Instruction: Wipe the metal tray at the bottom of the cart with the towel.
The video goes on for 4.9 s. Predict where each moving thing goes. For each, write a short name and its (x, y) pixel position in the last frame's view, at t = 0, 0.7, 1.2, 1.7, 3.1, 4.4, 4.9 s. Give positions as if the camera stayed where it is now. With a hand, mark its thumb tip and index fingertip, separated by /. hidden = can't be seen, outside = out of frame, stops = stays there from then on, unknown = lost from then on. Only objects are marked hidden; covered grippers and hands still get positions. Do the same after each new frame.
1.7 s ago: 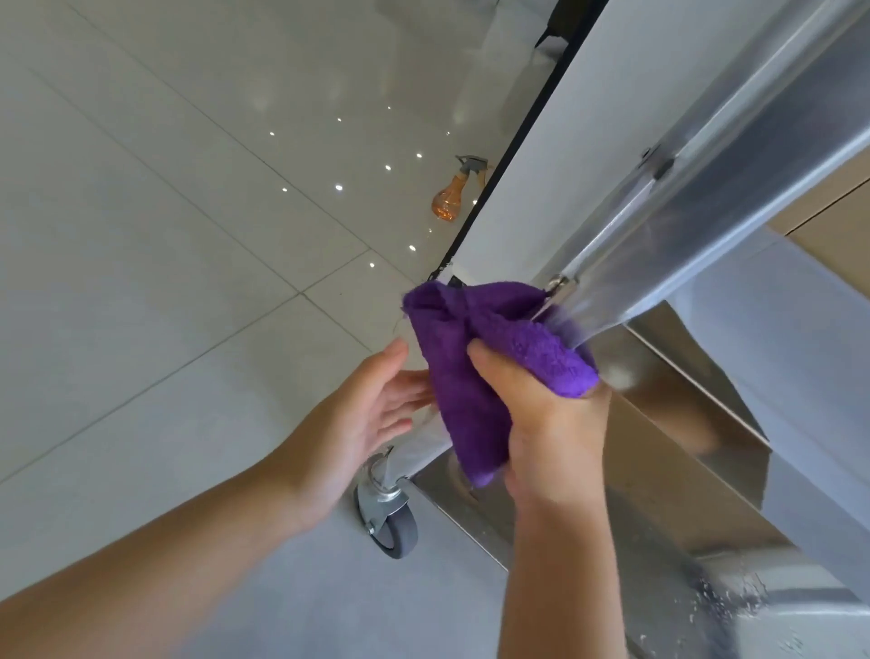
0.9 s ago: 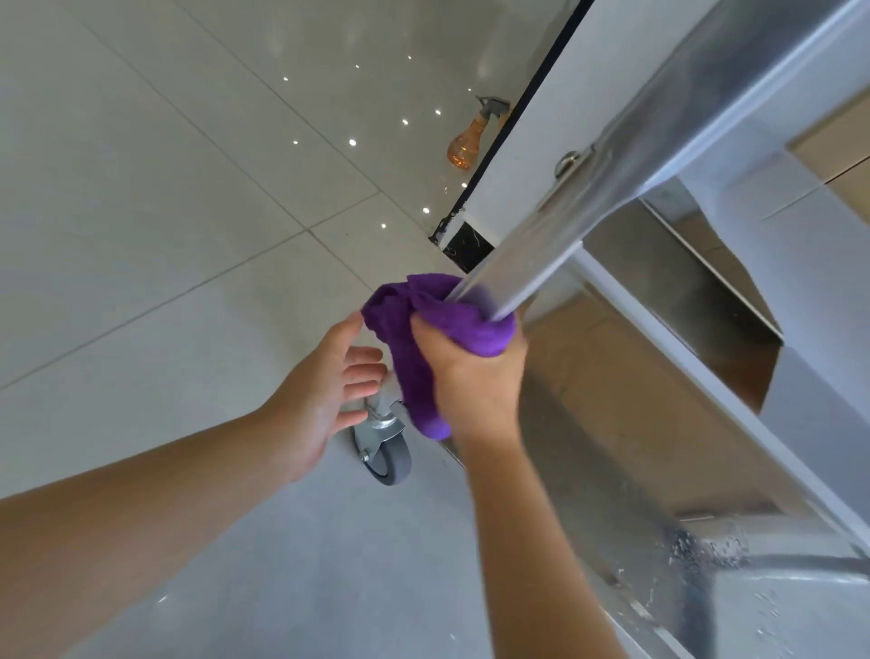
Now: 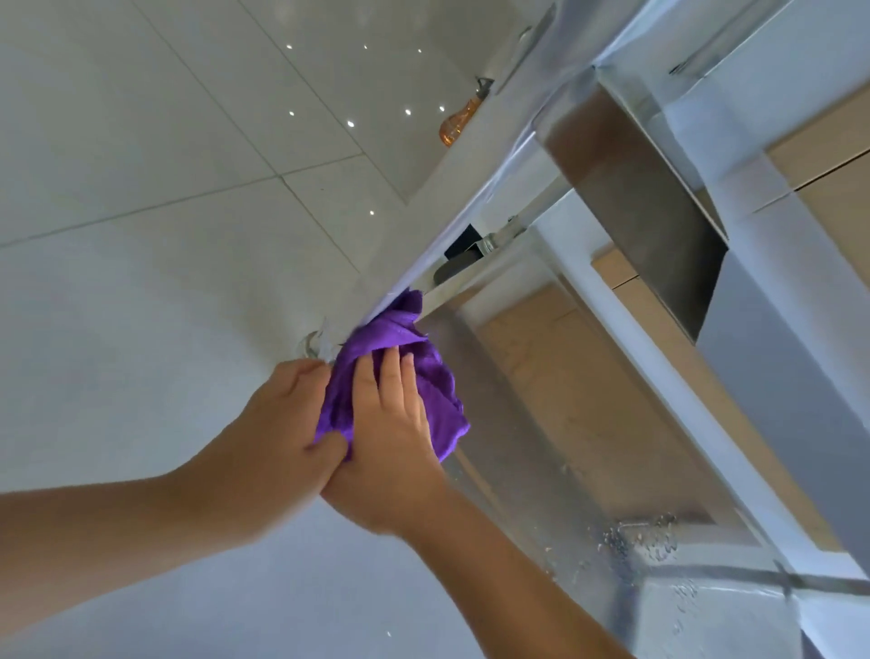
purple towel: (397, 374) (414, 349) (458, 293) (485, 276) (520, 282) (479, 357) (477, 414)
left hand: (332, 419)/(354, 370) (369, 438)/(382, 356) (415, 421)/(392, 363) (443, 372)/(411, 328) (436, 379)/(426, 338) (454, 381)/(458, 323) (428, 402)/(453, 360)
right hand: (313, 443)/(357, 339) (371, 334)/(369, 326) (434, 256)/(450, 278) (468, 236)/(478, 256) (505, 230)/(534, 272) (434, 350)/(481, 303) (398, 396)/(443, 345)

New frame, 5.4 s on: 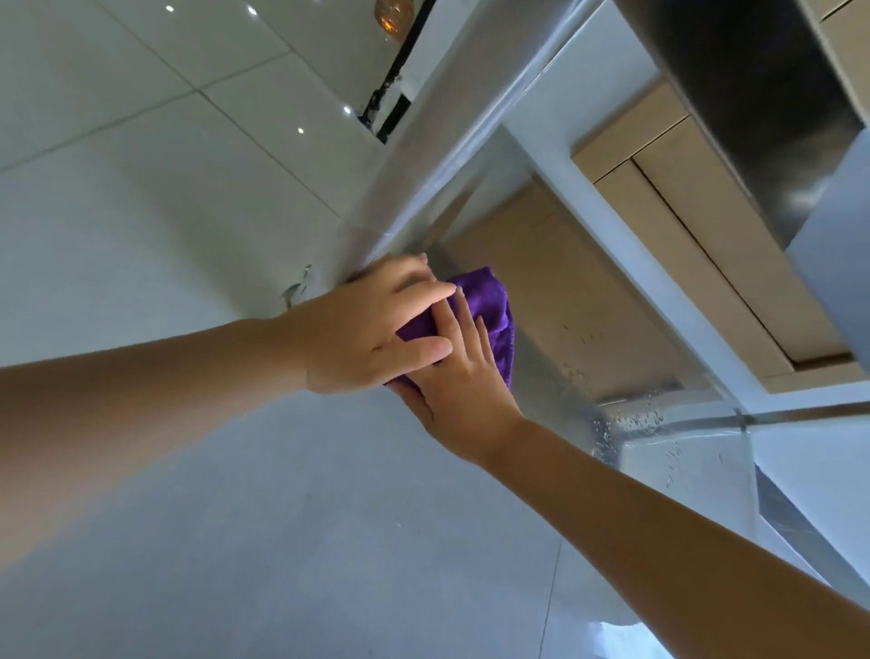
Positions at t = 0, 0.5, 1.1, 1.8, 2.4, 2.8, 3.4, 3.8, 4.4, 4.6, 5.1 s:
purple towel: (466, 326) (479, 373) (511, 370) (535, 304) (553, 257) (573, 262) (590, 269) (595, 304) (562, 379) (555, 405) (547, 415)
left hand: (448, 334)/(457, 282) (451, 332)/(425, 287) (508, 348)/(475, 304) (513, 338)/(484, 294) (550, 396)/(536, 326) (549, 413)/(514, 342) (531, 432)/(510, 360) (544, 422)/(496, 372) (526, 366)/(518, 331) (538, 373)/(525, 331) (546, 407)/(514, 356)
right hand: (387, 371)/(380, 319) (457, 431)/(442, 355) (479, 393)/(483, 308) (521, 320)/(513, 257) (543, 235)/(564, 209) (574, 229)/(600, 231) (567, 252)/(589, 227) (583, 271)/(616, 276) (529, 349)/(568, 325) (510, 379)/(549, 340) (505, 443)/(531, 375)

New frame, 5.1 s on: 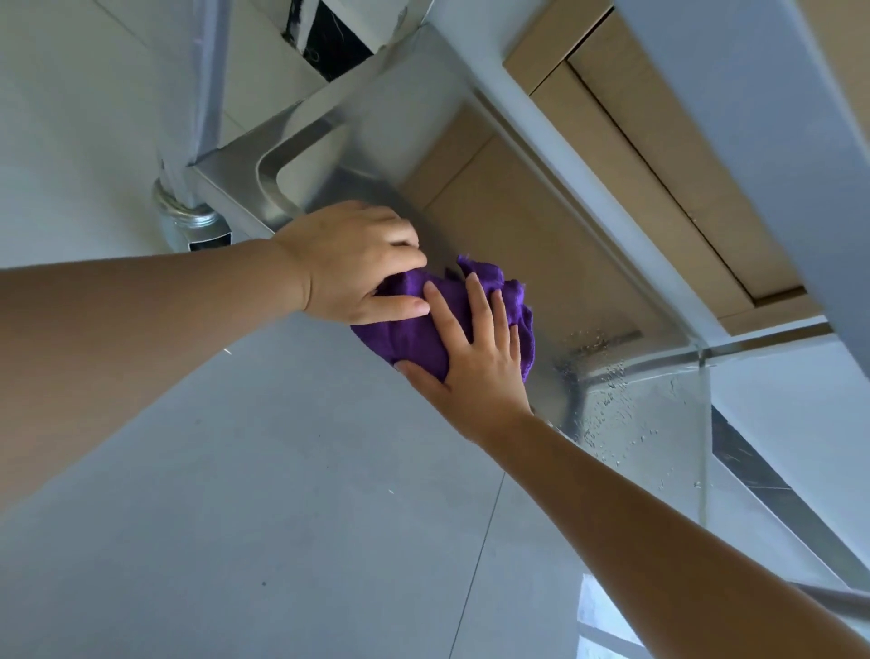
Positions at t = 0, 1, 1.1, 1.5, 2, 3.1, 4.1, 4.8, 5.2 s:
purple towel: (446, 323) (528, 394) (527, 396) (563, 351) (573, 313) (625, 307) (619, 312) (607, 360) (605, 411)
left hand: (430, 303)/(414, 263) (544, 359)/(515, 347) (548, 367)/(510, 353) (557, 361)/(520, 340) (545, 380)/(513, 347) (539, 385)/(518, 341) (546, 382)/(513, 349) (559, 377)/(539, 329) (563, 402)/(538, 377)
right hand: (397, 353)/(430, 281) (495, 436)/(501, 354) (510, 433)/(503, 359) (556, 378)/(532, 323) (563, 326)/(554, 283) (616, 247)/(632, 292) (609, 271)/(634, 277) (598, 314)/(625, 321) (569, 373)/(603, 357)

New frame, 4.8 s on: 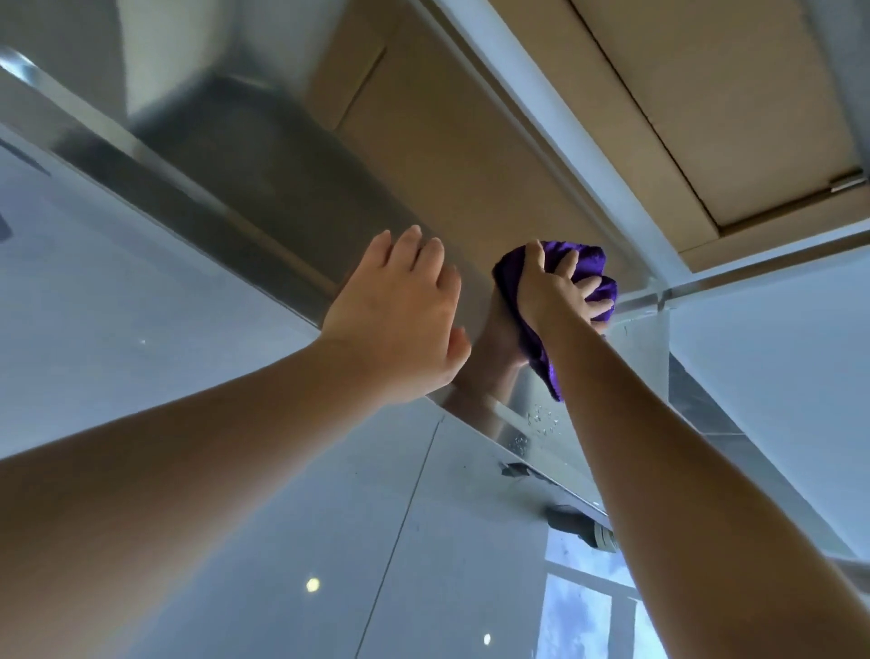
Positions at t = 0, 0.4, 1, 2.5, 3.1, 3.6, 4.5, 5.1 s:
purple towel: (549, 302) (538, 360) (536, 389) (588, 422) (594, 350) (616, 348) (631, 312) (635, 344)
left hand: (469, 316)/(449, 256) (474, 349)/(452, 320) (511, 406)/(466, 340) (598, 458)/(590, 383) (610, 367)/(607, 308) (631, 358)/(637, 314) (658, 329)/(649, 308) (666, 365)/(661, 354)
right hand: (537, 243)/(572, 255) (493, 315)/(539, 295) (455, 413)/(491, 337) (593, 501)/(601, 465) (557, 414)/(591, 403) (600, 412)/(582, 395) (596, 421)/(574, 413) (613, 430)/(597, 412)

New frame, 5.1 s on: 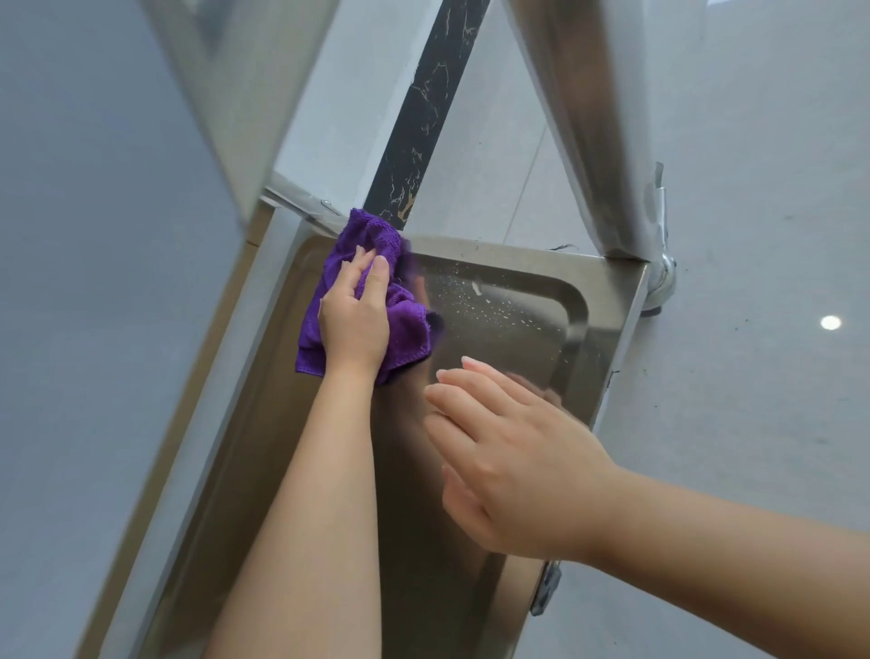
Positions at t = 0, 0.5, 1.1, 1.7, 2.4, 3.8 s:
purple towel: (370, 302) (395, 324) (438, 390) (493, 486) (565, 417) (509, 320)
left hand: (379, 258)/(374, 245) (423, 292)/(428, 269) (416, 381)/(476, 359) (385, 488)/(397, 448) (589, 538)/(493, 450) (553, 397)/(439, 357)
right hand: (455, 454)/(447, 439) (449, 442)/(447, 385) (426, 444)/(428, 364) (454, 459)/(448, 424) (565, 530)/(518, 436) (458, 327)/(415, 275)

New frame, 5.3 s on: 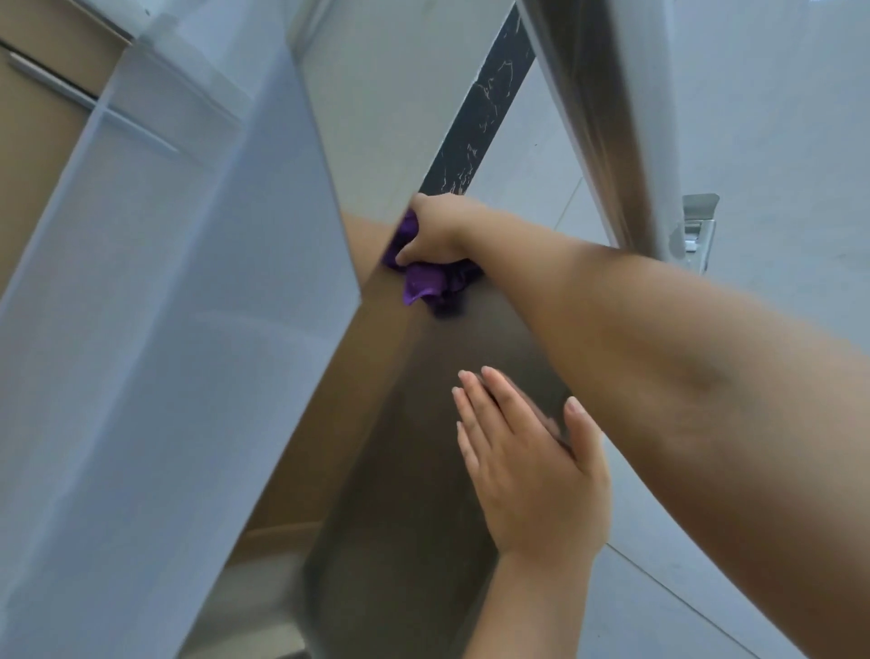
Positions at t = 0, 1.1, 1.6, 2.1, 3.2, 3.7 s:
purple towel: (424, 265) (562, 336) (655, 388) hidden (627, 246) (634, 298)
left hand: (562, 424)/(468, 359) (624, 442)/(514, 352) (731, 507)/(522, 343) (614, 274)/(580, 207) (592, 408)/(614, 306) (618, 569)/(495, 445)
right hand: (398, 257)/(413, 223) (553, 375)/(518, 341) (688, 389)/(636, 383) unknown

